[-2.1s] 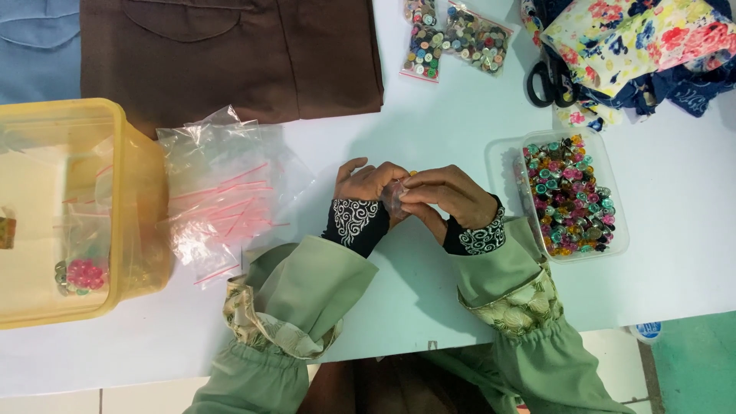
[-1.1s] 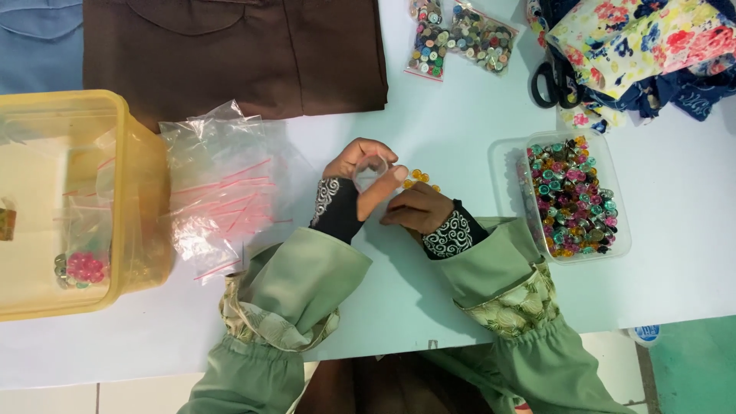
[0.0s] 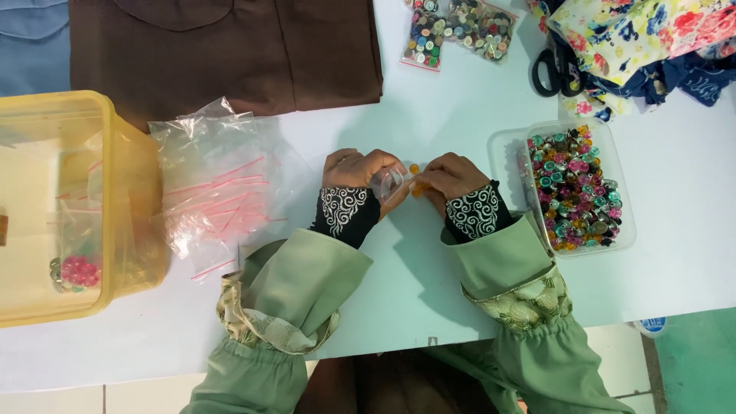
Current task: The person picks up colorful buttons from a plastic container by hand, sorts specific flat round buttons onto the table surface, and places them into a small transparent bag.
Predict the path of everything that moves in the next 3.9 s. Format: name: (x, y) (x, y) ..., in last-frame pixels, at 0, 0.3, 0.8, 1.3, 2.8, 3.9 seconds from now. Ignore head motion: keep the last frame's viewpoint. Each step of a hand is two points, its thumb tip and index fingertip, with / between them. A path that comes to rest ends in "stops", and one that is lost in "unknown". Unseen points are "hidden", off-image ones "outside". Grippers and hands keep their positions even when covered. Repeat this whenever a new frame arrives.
right hand: (421, 189)/(417, 179) (424, 184)/(419, 175) (407, 192)/(404, 188) (423, 174)/(417, 169) (424, 173)/(416, 169) (428, 191)/(431, 163)

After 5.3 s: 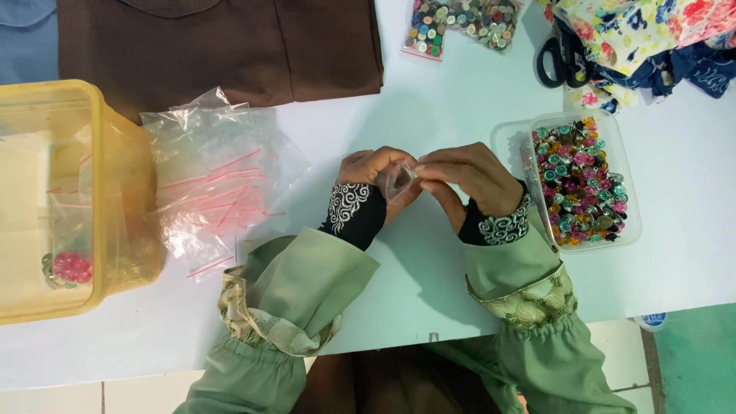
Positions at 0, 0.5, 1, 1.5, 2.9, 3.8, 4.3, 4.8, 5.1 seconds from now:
small transparent zip bag: (398, 181) (388, 172) (388, 174) (400, 187) (393, 189) (408, 171) (413, 169) (418, 167) (421, 171)
left hand: (418, 184)/(416, 167) (419, 177)/(407, 158) (414, 179)/(407, 161) (414, 188)/(412, 172) (407, 196)/(403, 170) (422, 175)/(417, 169) (431, 185)/(426, 165) (433, 196)/(429, 168) (432, 201)/(430, 169)
right hand: (424, 180)/(419, 166) (420, 190)/(411, 185) (411, 171)/(416, 174) (413, 189)/(408, 181) (392, 208)/(396, 193) (424, 174)/(422, 157) (439, 151)/(438, 147) (440, 149)/(442, 151) (438, 153)/(438, 155)

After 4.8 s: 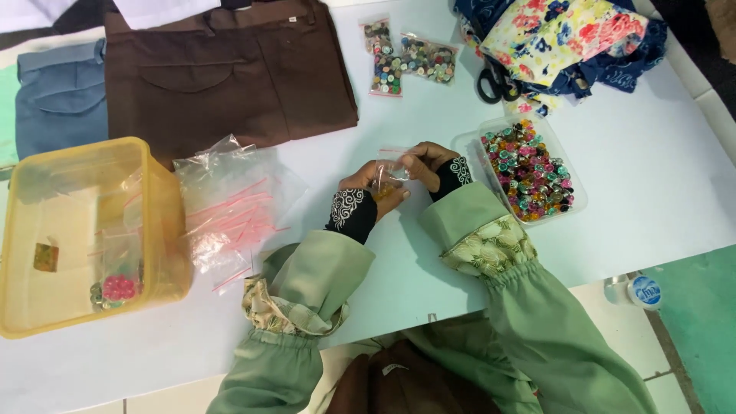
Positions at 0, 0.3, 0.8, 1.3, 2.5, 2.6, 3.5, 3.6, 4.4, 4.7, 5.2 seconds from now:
small transparent zip bag: (389, 174) (392, 176) (391, 177) (387, 182) (386, 162) (384, 165) (390, 165) (388, 163) (389, 159) (393, 158) (394, 146)
orange buttons: (385, 190) (386, 193) (385, 192) hidden hidden hidden (390, 175) (388, 173) (390, 174) (391, 175) (388, 162)
left hand: (404, 192)/(397, 170) (404, 197)/(397, 171) (403, 197)/(395, 172) (405, 201)/(395, 185) (375, 157)/(387, 155) (391, 166)/(385, 159) (379, 157)/(377, 154) (375, 155)/(373, 152) (382, 158)/(377, 153) (376, 166)/(388, 167) (373, 148)/(367, 135)
right hand: (404, 157)/(408, 160) (403, 160)/(405, 164) (408, 160)/(409, 166) (404, 168)/(402, 167) (396, 163)/(396, 161) (396, 164)/(394, 161) (403, 155)/(396, 157) (400, 156)/(394, 159) (384, 170)/(391, 168) (394, 160)/(393, 159) (396, 159)/(397, 158)

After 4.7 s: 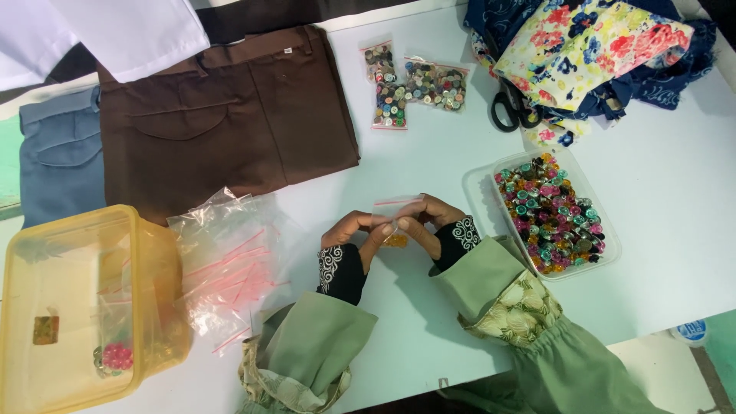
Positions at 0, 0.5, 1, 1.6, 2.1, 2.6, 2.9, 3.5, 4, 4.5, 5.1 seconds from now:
small transparent zip bag: (397, 221) (398, 205) (384, 203) (395, 215) stops
orange buttons: (396, 240) (392, 224) (389, 217) (384, 233) (383, 233) (388, 232) (389, 231) (386, 230) (387, 231) (401, 239) (401, 240)
left hand: (377, 234)/(391, 231) (372, 214)/(366, 200) (400, 233)/(383, 198) (405, 245)/(398, 217) (407, 244)/(393, 218) (406, 246)/(392, 215) (405, 247)/(393, 219) (403, 244)/(396, 218) (383, 234)/(402, 227) (412, 245)/(400, 226) (406, 243)/(399, 223)

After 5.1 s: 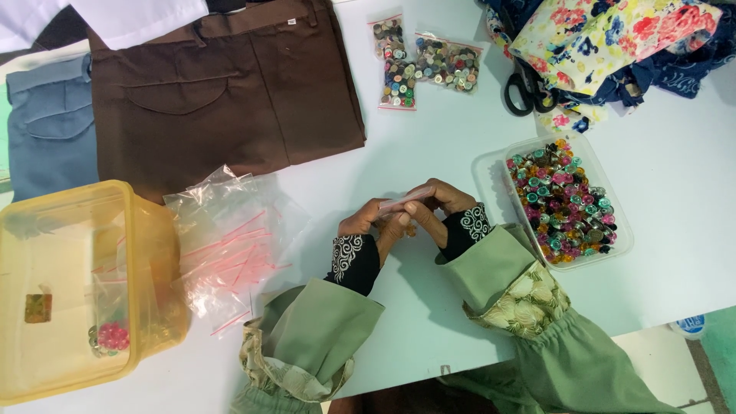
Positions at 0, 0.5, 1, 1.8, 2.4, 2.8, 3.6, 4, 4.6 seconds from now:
small transparent zip bag: (401, 207) (399, 208) (397, 211) (397, 211) (395, 214) (393, 215) (395, 211) (393, 212) (394, 223)
orange buttons: (409, 229) (403, 227) (400, 226) (398, 229) (396, 228) (393, 229) (405, 230) (401, 232) (393, 242)
left hand: (414, 232)/(408, 211) (408, 215)/(401, 219) (399, 208)/(392, 203) (396, 210)/(390, 204) (397, 211)/(394, 204) (390, 208)/(394, 197) (399, 218)/(400, 211) (394, 219)/(401, 215) (389, 212)/(391, 209)

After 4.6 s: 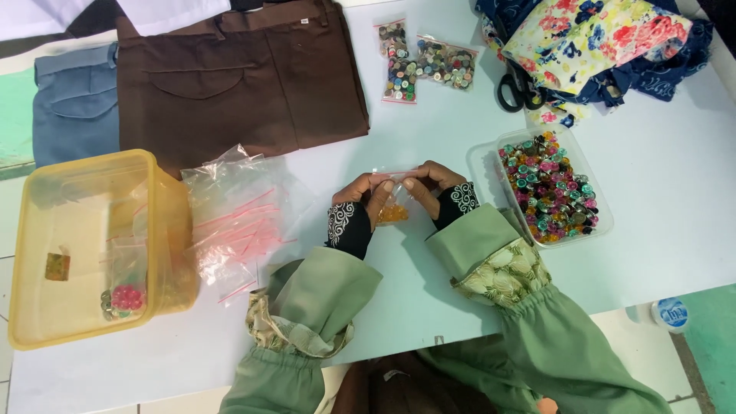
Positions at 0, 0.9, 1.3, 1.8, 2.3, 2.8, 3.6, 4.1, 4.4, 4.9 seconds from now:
small transparent zip bag: (393, 197) (387, 209) (305, 251) (78, 254) (81, 260) (83, 265) hidden hidden hidden hidden
orange buttons: (392, 214) (381, 226) (303, 269) (83, 277) (80, 276) (78, 275) hidden hidden hidden hidden
left hand: (390, 185)/(391, 184) (378, 205)/(378, 197) (291, 255)/(289, 249) (48, 247)/(36, 244) (124, 243)/(105, 225) (60, 256)/(41, 242) (494, 204)/(527, 189) (524, 190)/(506, 182) (513, 206)/(493, 196) (482, 214)/(493, 205)
right hand: (407, 182)/(406, 181) (409, 196)/(411, 190) (326, 228)/(327, 221) (102, 235)/(96, 223) (119, 235)/(101, 210) (214, 289)/(186, 247) (534, 221)/(530, 202) (521, 217)/(523, 212) (556, 214)/(541, 216) (572, 212)/(549, 197)

